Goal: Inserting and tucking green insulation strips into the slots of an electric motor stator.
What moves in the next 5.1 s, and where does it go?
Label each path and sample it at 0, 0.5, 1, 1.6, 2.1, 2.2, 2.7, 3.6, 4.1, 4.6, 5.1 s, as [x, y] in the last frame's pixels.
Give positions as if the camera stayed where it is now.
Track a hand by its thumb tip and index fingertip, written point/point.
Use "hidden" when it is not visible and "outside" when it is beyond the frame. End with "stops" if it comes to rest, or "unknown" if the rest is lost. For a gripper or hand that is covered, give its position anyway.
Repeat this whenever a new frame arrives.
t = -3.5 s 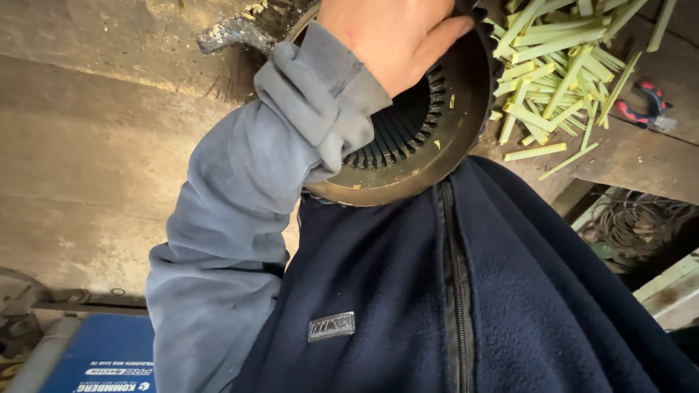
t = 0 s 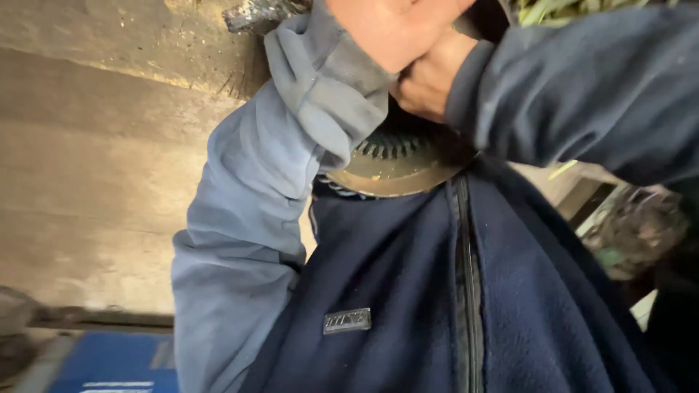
black-handled knife: hidden hidden hidden [488, 35] [513, 92] [514, 92] [592, 121] [676, 152] [527, 136] [507, 122] [516, 109]

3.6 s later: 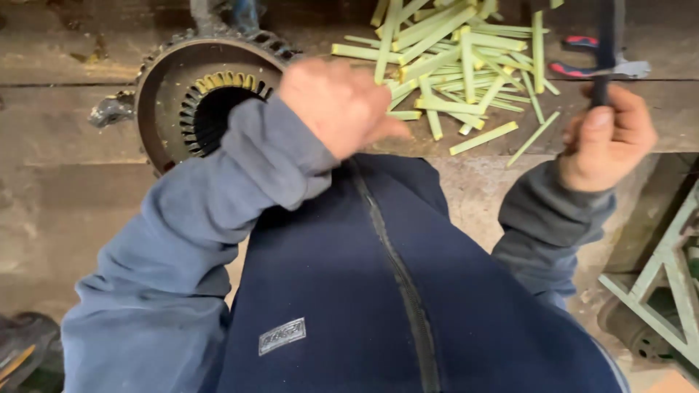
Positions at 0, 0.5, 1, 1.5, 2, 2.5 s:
black-handled knife: [606, 52] [355, 116] [335, 111] [328, 98] hidden hidden
left hand: [397, 140]/[358, 117] [333, 184]/[329, 127] [343, 187]/[324, 111] [338, 180]/[321, 106] [207, 134]/[193, 112] [184, 136]/[181, 126]
right hand: [598, 114]/[594, 96] [394, 147]/[382, 120] [378, 148]/[347, 124] [379, 130]/[341, 108] [290, 83]/[302, 71] [274, 108]/[281, 91]

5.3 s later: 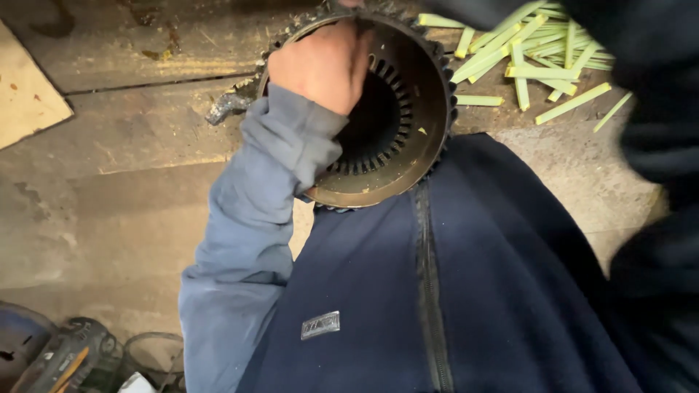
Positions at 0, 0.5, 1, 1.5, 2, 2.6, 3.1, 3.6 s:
black-handled knife: hidden hidden hidden hidden hidden [367, 69] [381, 47] hidden
left hand: [369, 37]/[350, 37] [361, 39]/[339, 59] [356, 87]/[354, 84] [342, 85]/[333, 91] [370, 147]/[367, 143] [368, 161]/[371, 150] [369, 154]/[371, 145] [364, 155]/[371, 144]

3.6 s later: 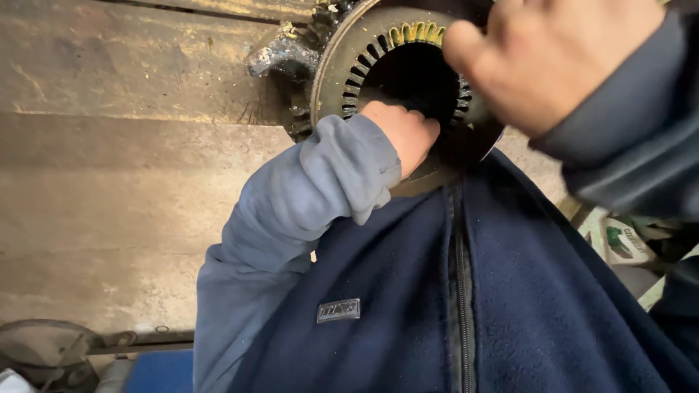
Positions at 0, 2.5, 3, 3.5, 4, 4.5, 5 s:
black-handled knife: hidden hidden hidden [527, 23] [517, 61] [498, 41] [623, 112]
left hand: [417, 145]/[422, 135] [433, 158]/[417, 148] [437, 159]/[422, 150] [434, 159]/[421, 152] [432, 155]/[421, 147] [433, 154]/[421, 145] [443, 90]/[420, 83]

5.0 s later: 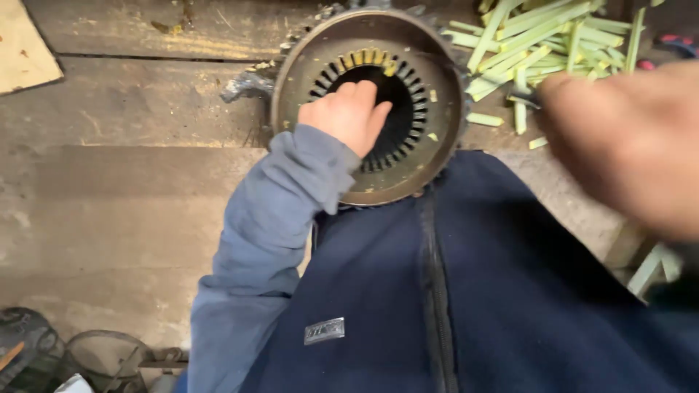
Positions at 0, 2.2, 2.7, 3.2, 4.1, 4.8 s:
black-handled knife: [524, 98] [336, 109] [341, 116] [328, 112] [345, 113] [348, 119]
red and black pliers: [674, 49] [481, 6] outside outside [544, 49] hidden
left hand: [387, 105]/[364, 100] [341, 118]/[342, 111] [348, 128]/[347, 119] [346, 122]/[343, 121] [362, 138]/[370, 100] [333, 166]/[327, 96]
right hand: [546, 124]/[542, 95] [470, 1]/outside unknown

